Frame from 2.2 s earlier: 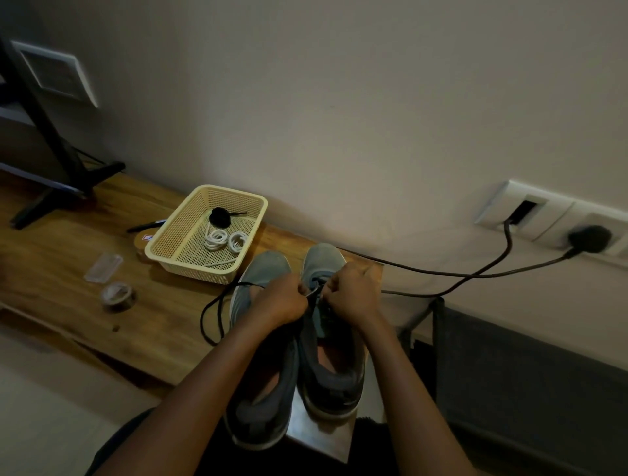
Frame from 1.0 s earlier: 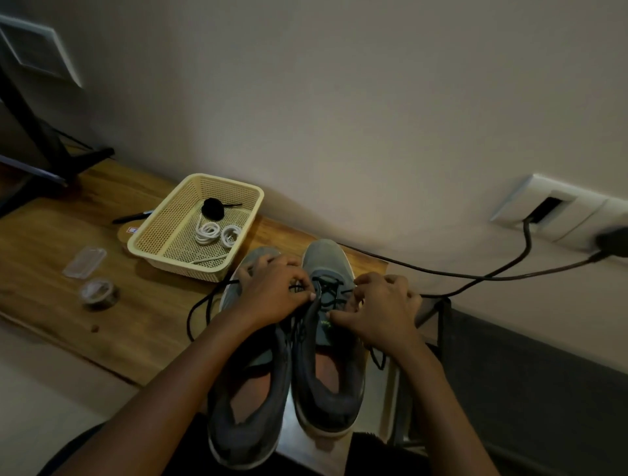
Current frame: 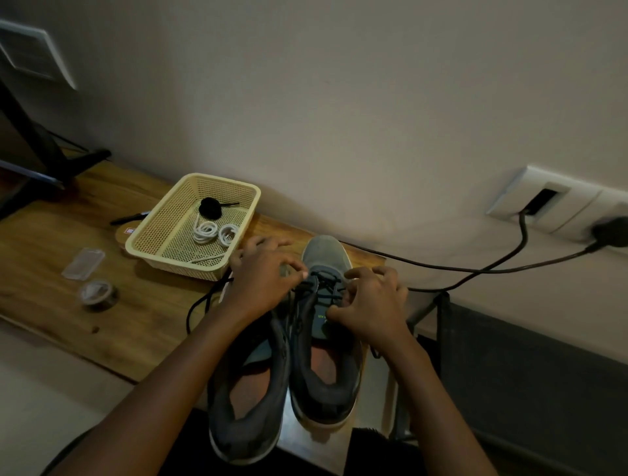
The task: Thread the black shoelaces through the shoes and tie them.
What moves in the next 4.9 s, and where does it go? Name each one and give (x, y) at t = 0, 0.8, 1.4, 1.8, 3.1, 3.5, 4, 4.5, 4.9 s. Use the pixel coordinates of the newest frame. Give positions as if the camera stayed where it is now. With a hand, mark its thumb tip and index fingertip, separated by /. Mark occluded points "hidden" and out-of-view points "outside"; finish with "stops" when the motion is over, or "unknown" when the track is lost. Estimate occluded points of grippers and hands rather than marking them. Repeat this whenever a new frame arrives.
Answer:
left hand: (308, 270)/(307, 270) (263, 235)/(268, 242) (315, 278)/(316, 271) (312, 278)/(310, 280) (274, 248)/(274, 251) (315, 285)/(319, 277) (279, 250)/(277, 255) (313, 275)/(315, 280) (304, 267)/(308, 274)
right hand: (327, 302)/(343, 275) (332, 303)/(344, 269) (330, 301)/(341, 268) (330, 304)/(343, 266) (336, 305)/(342, 267) (336, 306)/(342, 269) (342, 308)/(350, 300) (333, 309)/(351, 313) (330, 312)/(351, 316)

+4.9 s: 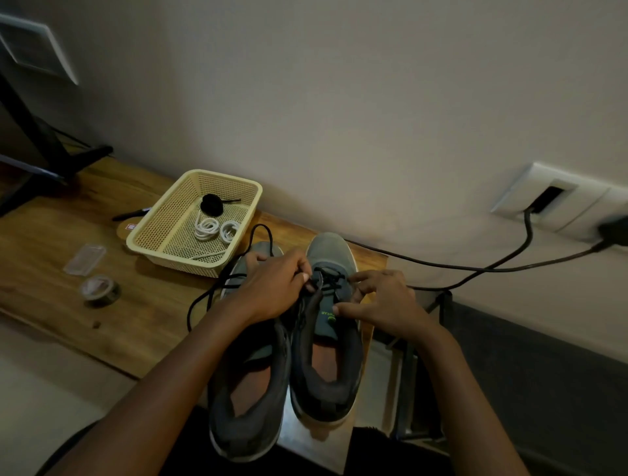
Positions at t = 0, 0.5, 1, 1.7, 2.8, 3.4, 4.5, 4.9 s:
black shoelace: (323, 283) (323, 278) (320, 260) (290, 288) (293, 288) (336, 277) (343, 289) (341, 278)
left hand: (306, 264)/(309, 271) (309, 271)/(302, 278) (290, 179)/(310, 200) (248, 156)/(258, 173) (253, 168)/(260, 160) (333, 278)/(338, 251) (331, 286)/(341, 254) (331, 271)/(338, 260)
right hand: (332, 310)/(353, 314) (357, 277)/(354, 283) (316, 230)/(318, 230) (344, 242)/(338, 219) (349, 260)/(345, 260) (352, 304)/(346, 280) (358, 308)/(355, 288) (354, 290)/(346, 284)

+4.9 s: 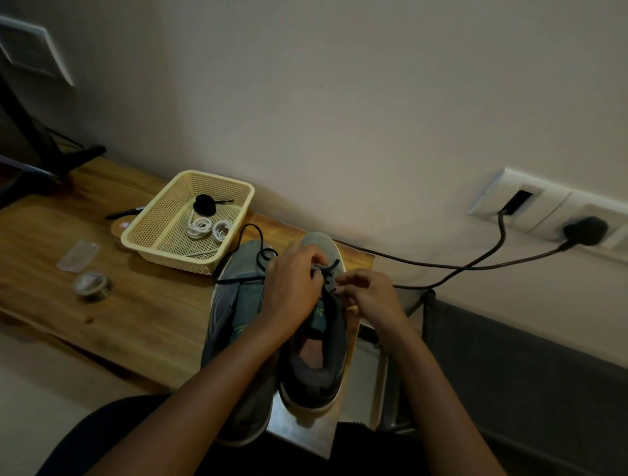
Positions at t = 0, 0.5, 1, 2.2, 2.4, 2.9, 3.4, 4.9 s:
black shoelace: (329, 275) (327, 285) (335, 288) (319, 278) (321, 279) (338, 285) (329, 277) (324, 277)
left hand: (320, 267)/(326, 257) (325, 300)/(329, 288) (326, 300)/(331, 290) (339, 303)/(353, 292) (334, 301)/(348, 291) (343, 284)/(340, 266) (340, 293)/(325, 299) (335, 295)/(318, 305)
right hand: (341, 286)/(333, 281) (342, 286)/(339, 287) (371, 279)/(363, 278) (348, 294)/(346, 296) (353, 295)/(354, 296) (351, 284)/(348, 293) (339, 288)/(342, 296) (330, 288)/(332, 293)

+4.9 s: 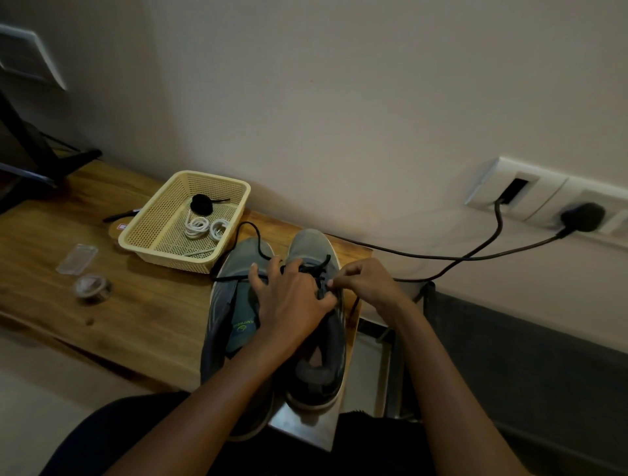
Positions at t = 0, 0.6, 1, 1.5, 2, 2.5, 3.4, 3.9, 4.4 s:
black shoelace: (322, 272) (322, 272) (331, 282) (324, 273) (328, 280) (330, 279) (330, 276) (324, 274) (335, 281)
left hand: (333, 289)/(316, 299) (333, 288)/(320, 293) (332, 288)/(321, 291) (333, 288)/(323, 288) (333, 289)/(322, 288) (333, 290)/(323, 291) (335, 289)/(324, 292) (333, 288)/(321, 299) (334, 292)/(321, 303)
right hand: (328, 282)/(330, 287) (324, 282)/(329, 290) (357, 276)/(359, 271) (326, 282)/(331, 293) (341, 269)/(343, 277) (358, 282)/(357, 270) (362, 257)/(364, 264) (330, 284)/(331, 284) (392, 248)/(388, 251)

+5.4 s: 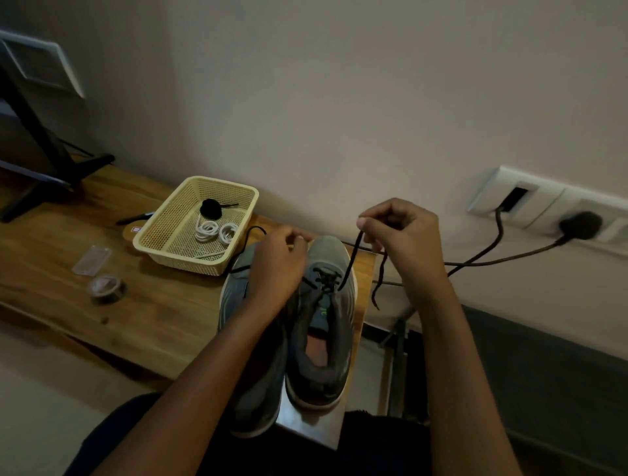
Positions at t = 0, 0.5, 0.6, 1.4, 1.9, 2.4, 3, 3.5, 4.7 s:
black shoelace: (339, 286) (342, 267) (330, 273) (329, 263) (331, 278) (333, 280) (310, 285) (311, 282) (314, 280)
left hand: (301, 233)/(313, 235) (344, 207)/(355, 207) (328, 223)/(336, 233) (325, 213)/(332, 208) (305, 222)/(310, 223) (314, 281)/(313, 283) (292, 283)/(295, 289) (302, 282)/(306, 282) (310, 288)/(309, 286)
right hand: (360, 221)/(360, 221) (373, 164)/(381, 160) (380, 156)/(394, 151) (355, 203)/(350, 198) (419, 196)/(417, 192) (344, 257)/(341, 261) (324, 284)/(321, 285) (321, 290)/(322, 292) (320, 292)/(324, 292)

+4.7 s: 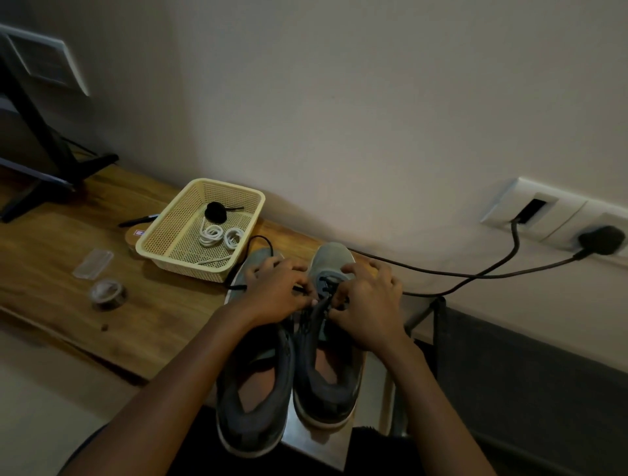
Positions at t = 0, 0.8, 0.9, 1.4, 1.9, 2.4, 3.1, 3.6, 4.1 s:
left hand: (317, 299)/(316, 296) (321, 291)/(318, 297) (322, 291)/(319, 296) (320, 293)/(317, 297) (292, 268)/(293, 273) (318, 293)/(315, 292) (317, 296)/(318, 292) (283, 245)/(284, 245) (315, 284)/(315, 286)
right hand: (328, 304)/(332, 303) (353, 366)/(369, 364) (360, 330)/(369, 337) (326, 308)/(348, 310) (338, 309)/(347, 295) (336, 306)/(349, 282) (333, 309)/(345, 292) (330, 309)/(347, 269) (330, 311)/(345, 277)

